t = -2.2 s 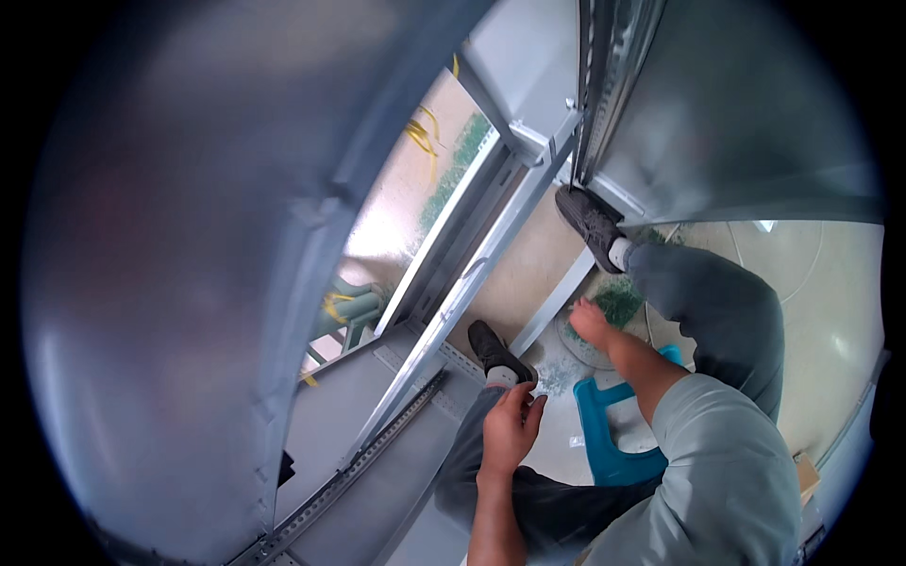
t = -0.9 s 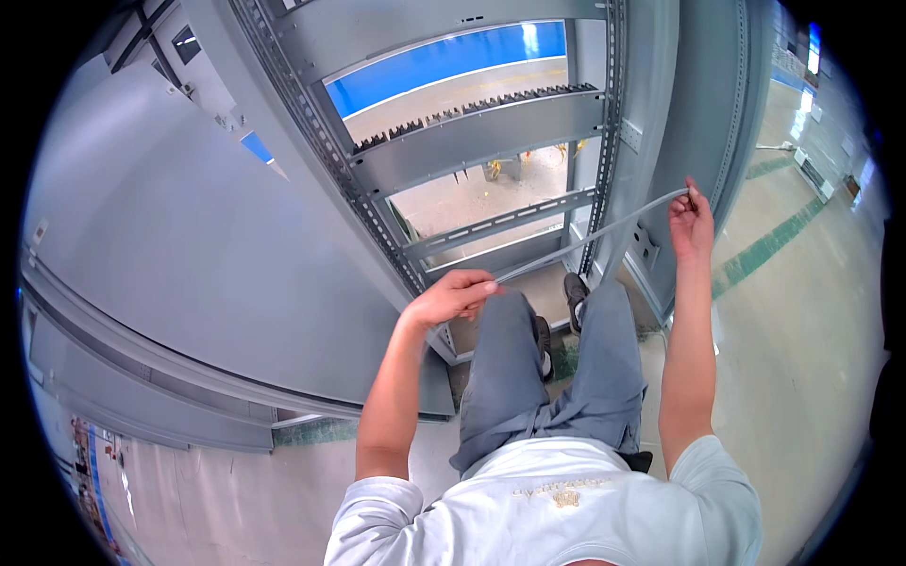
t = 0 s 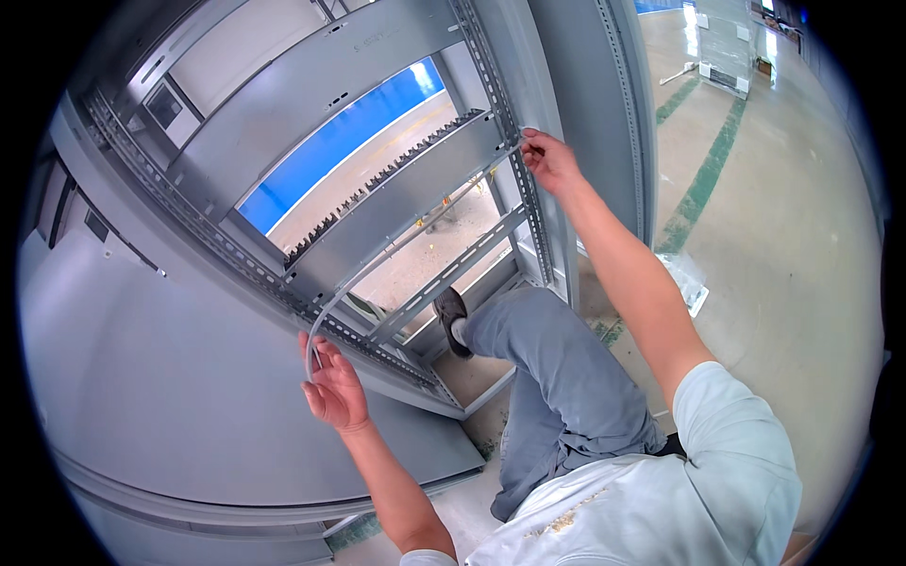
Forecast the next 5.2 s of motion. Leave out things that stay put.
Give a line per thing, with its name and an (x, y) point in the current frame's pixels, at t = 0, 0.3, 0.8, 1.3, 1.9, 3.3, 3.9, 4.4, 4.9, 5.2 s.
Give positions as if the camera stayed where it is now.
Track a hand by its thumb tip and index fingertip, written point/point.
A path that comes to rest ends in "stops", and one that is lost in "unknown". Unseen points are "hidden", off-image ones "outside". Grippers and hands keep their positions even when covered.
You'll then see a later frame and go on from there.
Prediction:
gray flexible edge trim strip: (392, 243) (390, 207) (398, 183) (388, 194) (389, 194) (485, 171) (494, 198) (465, 204) (434, 214) (446, 203)
left hand: (301, 374)/(302, 335) (298, 293)/(306, 283) (304, 261)/(305, 260) (302, 273)/(308, 271) (286, 278)/(295, 277) (404, 224)/(399, 224) (482, 144)/(482, 157) (473, 140)/(466, 152) (443, 163)/(434, 161) (444, 163)/(434, 161)
right hand: (527, 136)/(522, 130) (501, 121)/(507, 113) (503, 114)/(510, 111) (503, 114)/(511, 109) (494, 119)/(503, 114) (489, 119)/(493, 119) (487, 119)/(486, 122) (484, 115)/(481, 121) stops

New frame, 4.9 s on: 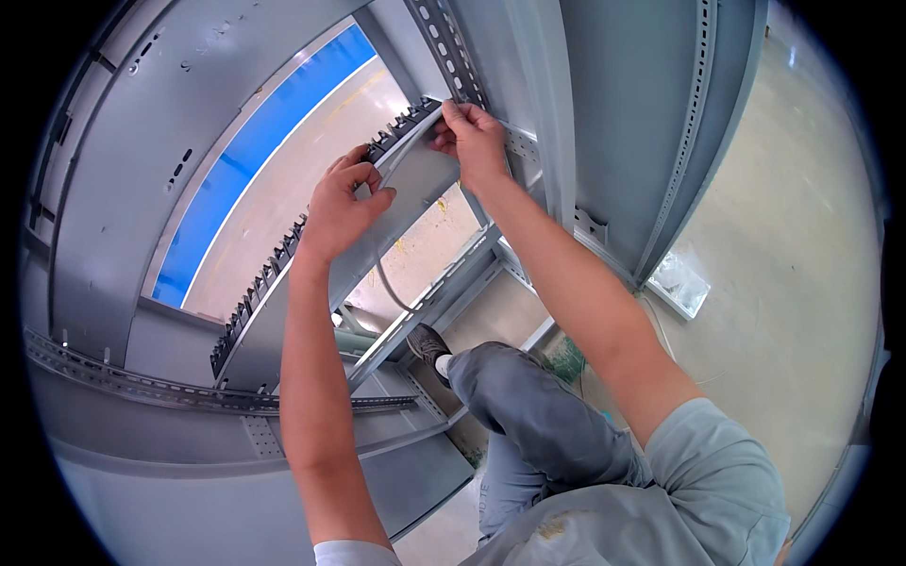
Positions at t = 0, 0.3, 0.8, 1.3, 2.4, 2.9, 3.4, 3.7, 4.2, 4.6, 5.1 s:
gray flexible edge trim strip: (381, 272) (396, 251) (384, 250) (398, 239) stops
right hand: (444, 101)/(442, 113) (444, 100)/(442, 114) (450, 106)/(444, 124) (447, 102)/(441, 115) (438, 104)/(434, 122) (436, 111)/(436, 132) (435, 111)/(435, 129) (431, 107)/(432, 124) (430, 108)/(432, 129) (439, 103)/(439, 120) (435, 107)/(441, 129)

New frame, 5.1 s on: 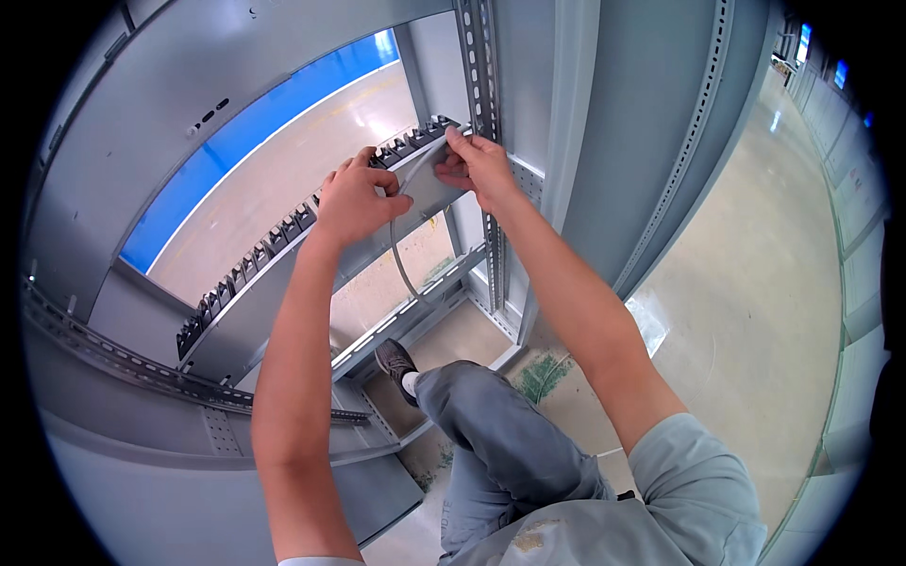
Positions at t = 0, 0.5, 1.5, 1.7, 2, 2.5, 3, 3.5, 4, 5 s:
gray flexible edge trim strip: (395, 250) (396, 251) (392, 249) (383, 257) (377, 241) (370, 231) (374, 233) (374, 228) (380, 221) (340, 238)
left hand: (403, 207)/(392, 203) (405, 197)/(394, 195) (399, 207)/(392, 200) (392, 204)/(377, 202) (393, 198)/(373, 196) (385, 193)/(370, 198) (389, 194)/(374, 199) (384, 202)/(369, 203) (385, 204)/(378, 198) (352, 226)/(340, 221)
right hand: (451, 128)/(451, 150) (444, 129)/(440, 152) (374, 127)/(389, 133) (351, 146)/(386, 155) (345, 148)/(387, 157) (420, 72)/(386, 100) (354, 146)/(370, 138) (340, 157)/(365, 136) (340, 160)/(359, 139) (328, 164)/(350, 163)

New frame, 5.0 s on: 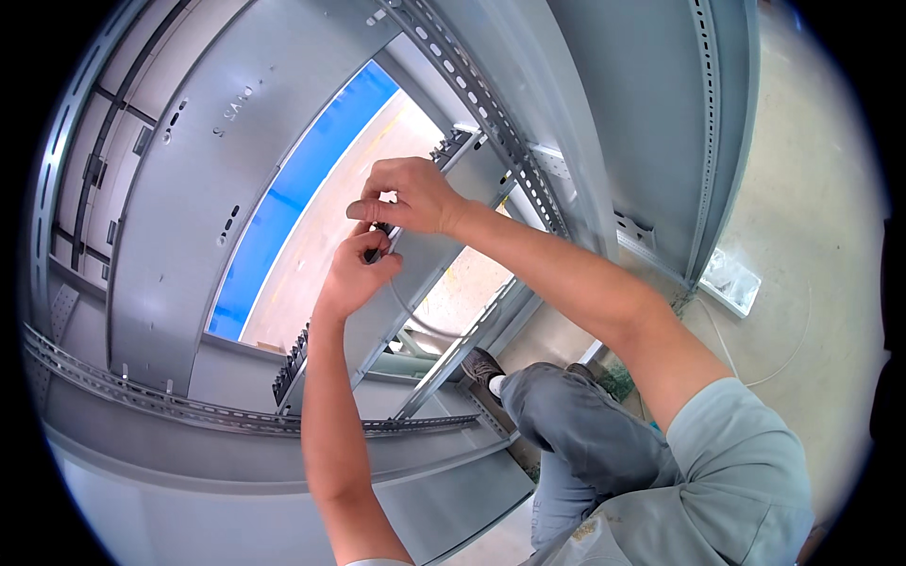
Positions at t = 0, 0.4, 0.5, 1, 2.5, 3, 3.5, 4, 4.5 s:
gray flexible edge trim strip: (389, 280) (395, 286) (392, 287) (396, 286) (394, 282) (398, 282) (397, 288) (400, 286) (370, 304)
left hand: (400, 264)/(389, 261) (399, 269)/(390, 264) (398, 269)/(391, 261) (403, 264)/(396, 252) (401, 267)/(401, 245) (399, 266)/(397, 261) (399, 266)/(396, 245) (403, 267)/(401, 244) (376, 296)/(366, 290)
right hand: (351, 224)/(378, 209) (367, 237)/(374, 208) (368, 237)/(376, 207) (354, 254)/(368, 227) (354, 252)/(365, 222) (351, 252)/(357, 220) (342, 250)/(354, 224) (347, 256)/(356, 230) (341, 260)/(353, 239)

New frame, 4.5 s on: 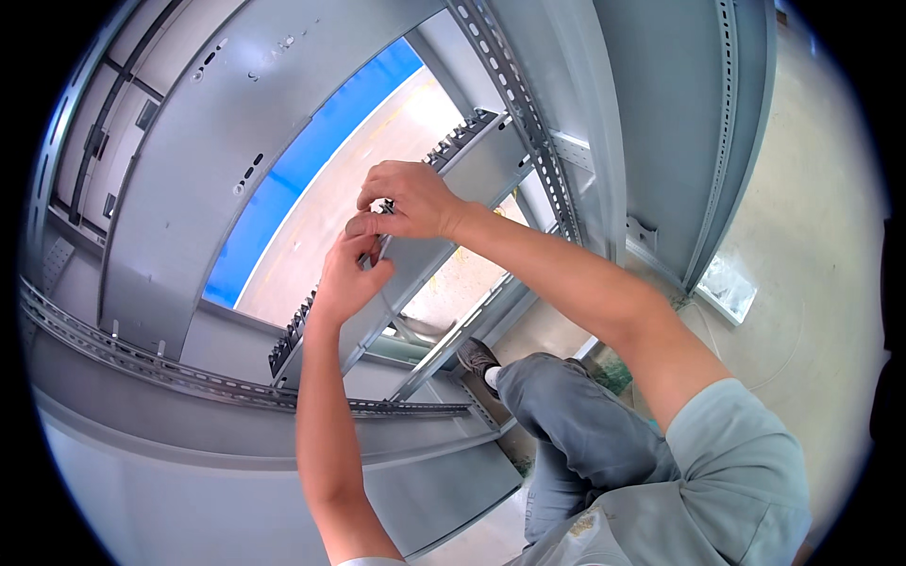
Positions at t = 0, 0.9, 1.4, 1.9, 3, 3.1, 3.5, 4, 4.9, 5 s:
left hand: (386, 268)/(377, 261) (377, 282)/(365, 278) (380, 279)/(370, 276) (388, 274)/(376, 277) stops
right hand: (356, 226)/(369, 207) (360, 187)/(384, 181) (394, 127)/(421, 135) (392, 164)/(421, 162) (389, 173)/(421, 167) (389, 171)/(422, 166) (389, 169)/(419, 164) (378, 180)/(414, 174) (368, 178)/(405, 176) (367, 189)/(406, 183)

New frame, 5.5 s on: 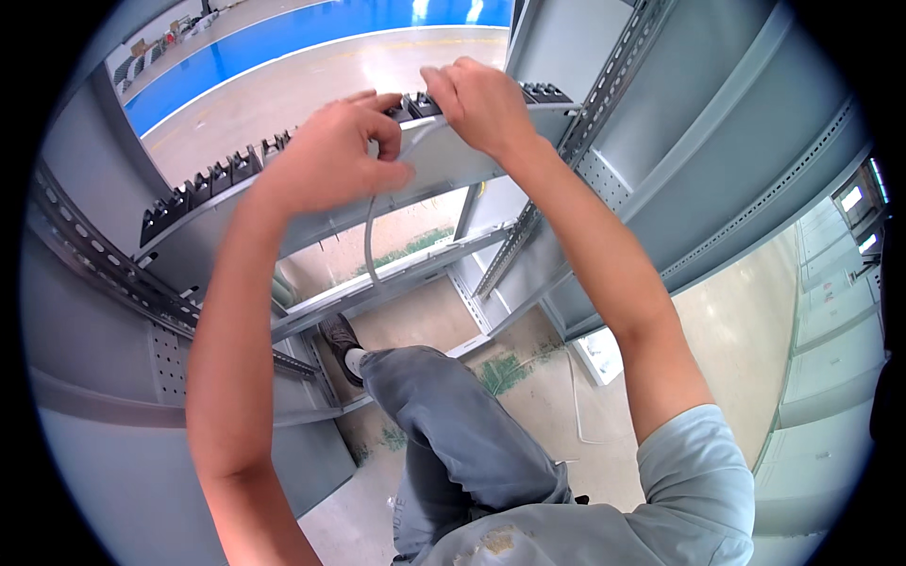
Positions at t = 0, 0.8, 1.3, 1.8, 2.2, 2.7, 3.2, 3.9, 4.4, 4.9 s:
gray flexible edge trim strip: (388, 170) (384, 164) (382, 169) (376, 159) (369, 151) (331, 146) (321, 148) (333, 143) (346, 135) (369, 134)
left hand: (396, 171)/(369, 165) (394, 165)/(373, 161) (395, 168)/(368, 163) (391, 161)/(367, 157) (386, 158)/(364, 155) (321, 170)/(298, 164) (299, 194)/(271, 188) (294, 188)/(265, 189) (312, 181)/(284, 181) (364, 155)/(345, 136)
right hand: (428, 73)/(443, 90) (404, 76)/(432, 99) (398, 80)/(432, 103) (391, 79)/(423, 105) (390, 74)/(417, 100) (382, 75)/(417, 105) (346, 94)/(403, 114) (343, 72)/(401, 108) (348, 83)/(385, 102) (409, 141)/(404, 95)

